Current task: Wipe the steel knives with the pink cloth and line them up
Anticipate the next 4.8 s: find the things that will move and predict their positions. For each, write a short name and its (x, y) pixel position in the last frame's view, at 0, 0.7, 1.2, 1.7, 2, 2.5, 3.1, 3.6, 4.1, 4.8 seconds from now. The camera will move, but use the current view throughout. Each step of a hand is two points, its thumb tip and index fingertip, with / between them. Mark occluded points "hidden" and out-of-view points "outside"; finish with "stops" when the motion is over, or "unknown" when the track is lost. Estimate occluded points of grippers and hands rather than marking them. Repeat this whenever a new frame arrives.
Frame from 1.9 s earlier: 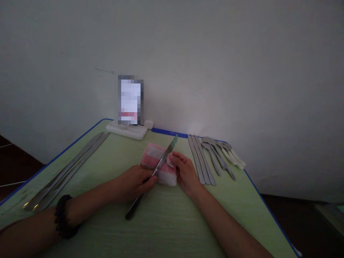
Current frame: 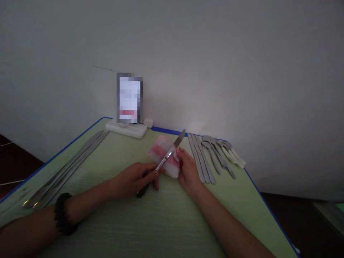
steel table knife: (162, 162) (167, 161) (175, 151) (174, 143) (171, 151) (171, 151) (173, 147) (173, 147) (170, 150) (164, 159)
pink and white cloth: (166, 156) (168, 151) (171, 151) (167, 149) (165, 154) (163, 156) (160, 158) (160, 158) (160, 157) (162, 156)
left hand: (159, 175)/(156, 187) (159, 185)/(158, 189) (159, 168)/(157, 176) (157, 162)/(156, 172) (159, 173)/(157, 181) (157, 173)/(157, 182) (160, 173)/(152, 187) (160, 175)/(149, 187) (160, 175)/(150, 187) (159, 174)/(154, 183)
right hand: (176, 150)/(175, 149) (173, 150)/(171, 149) (189, 145)/(177, 146) (176, 151)/(172, 148) (172, 151)/(167, 152) (163, 158)/(163, 155) (162, 160)/(161, 161) (163, 159)/(160, 163) (163, 159)/(160, 158) (165, 156)/(163, 156)

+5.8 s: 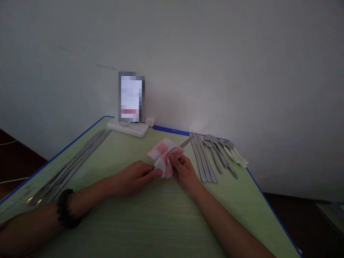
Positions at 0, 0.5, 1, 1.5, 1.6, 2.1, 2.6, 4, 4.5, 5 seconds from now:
steel table knife: (163, 159) (164, 166) (159, 168) (164, 172) (165, 170) (165, 152) (165, 152) (170, 143) (170, 139) (169, 140)
pink and white cloth: (165, 156) (178, 151) (168, 156) (170, 155) (171, 153) (166, 144) (163, 140) (171, 133) (167, 135) (165, 137)
left hand: (162, 172)/(148, 183) (159, 180)/(142, 186) (161, 177)/(147, 187) (155, 188)/(149, 191) (156, 184)/(150, 188) (161, 162)/(158, 171) (168, 159)/(159, 167) (161, 173)/(171, 163) (165, 164)/(166, 165) (165, 168)/(162, 171)
right hand: (170, 155)/(164, 157) (188, 145)/(179, 148) (171, 150)/(165, 159) (176, 147)/(169, 158) (176, 147)/(170, 157) (171, 136)/(170, 149) (167, 132)/(166, 145) (176, 127)/(171, 133) (173, 130)/(168, 136) (171, 132)/(164, 138)

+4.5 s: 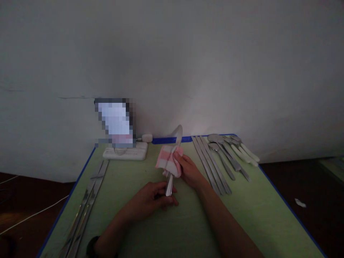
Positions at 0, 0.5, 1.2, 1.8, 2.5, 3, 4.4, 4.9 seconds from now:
pink and white cloth: (169, 159) (168, 162) (168, 164) (169, 167) (169, 167) (168, 164) (166, 169) (166, 170)
left hand: (175, 198)/(176, 194) (175, 202)/(173, 203) (174, 200)/(171, 203) (174, 197)/(171, 202) (174, 197)/(173, 211) (173, 193)/(172, 206) (171, 193)/(170, 206) (173, 193)/(170, 207)
right hand: (174, 153)/(171, 159) (172, 157)/(167, 162) (172, 158)/(167, 162) (172, 159)/(167, 165) (172, 160)/(168, 165) (180, 155)/(176, 164) (168, 169)/(165, 170) (168, 171)/(166, 169)

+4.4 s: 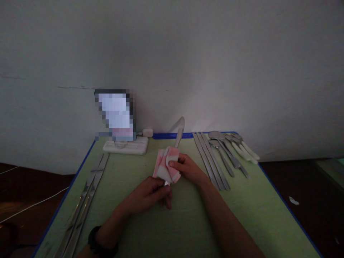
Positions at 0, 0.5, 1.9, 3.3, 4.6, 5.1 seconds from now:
steel table knife: (174, 155) (174, 155) (175, 152) (174, 151) (176, 151) (182, 150)
pink and white cloth: (167, 164) (167, 165) (165, 166) (164, 166) (166, 162) (170, 158)
left hand: (172, 187)/(170, 200) (173, 187)/(170, 201) (172, 184)/(167, 200) (174, 183)/(165, 200) (168, 176)/(166, 191) (171, 174)/(165, 182)
right hand: (169, 164)/(166, 165) (169, 166)/(167, 164) (169, 169)/(167, 166) (166, 169)/(165, 166) (169, 162)/(167, 161) (172, 158)/(172, 162)

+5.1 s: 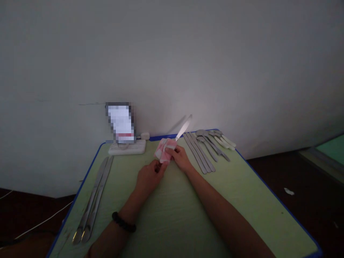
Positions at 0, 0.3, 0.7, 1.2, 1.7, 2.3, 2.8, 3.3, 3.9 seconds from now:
steel table knife: (173, 143) (172, 143) (173, 142) (172, 142) (170, 142) (167, 147) (168, 149) (167, 150) (166, 153)
pink and white cloth: (165, 150) (163, 150) (163, 150) (163, 151) (163, 151) (163, 150) (165, 147) (165, 147) (170, 141)
left hand: (167, 162)/(163, 170) (165, 160)/(162, 170) (163, 159)/(163, 169) (164, 159)/(162, 166) (165, 163)/(162, 172) (166, 163)/(159, 174) (162, 158)/(160, 172) (160, 157)/(154, 174) (163, 161)/(161, 173)
right hand: (166, 149)/(167, 153) (163, 149)/(165, 155) (162, 151)/(164, 154) (165, 148)/(166, 159) (164, 152)/(162, 154) (164, 147)/(162, 151) (166, 145)/(166, 152) (169, 146)/(166, 149) (173, 140)/(171, 144)

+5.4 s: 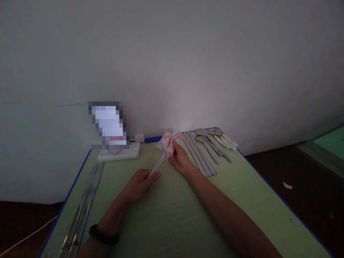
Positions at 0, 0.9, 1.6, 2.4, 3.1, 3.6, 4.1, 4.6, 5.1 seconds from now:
steel table knife: (160, 161) (161, 161) (162, 163) (164, 163) (160, 161) (165, 170) (158, 172) (163, 169) (168, 171)
pink and white cloth: (168, 143) (168, 143) (171, 143) (167, 145) (159, 153) (169, 147) (156, 159) (167, 146) (175, 143)
left hand: (161, 173)/(150, 185) (162, 173)/(152, 184) (162, 175)/(154, 185) (163, 173)/(157, 184) (161, 168)/(159, 183) (166, 181)/(160, 198) (161, 177)/(151, 202) (168, 180)/(159, 195) (170, 186)/(161, 200)
right hand: (173, 138)/(168, 141) (172, 141)/(168, 144) (174, 137)/(169, 139) (171, 140)/(170, 150) (162, 147)/(162, 156) (174, 139)/(171, 147) (160, 157)/(160, 160) (170, 140)/(169, 146) (176, 137)/(173, 139)

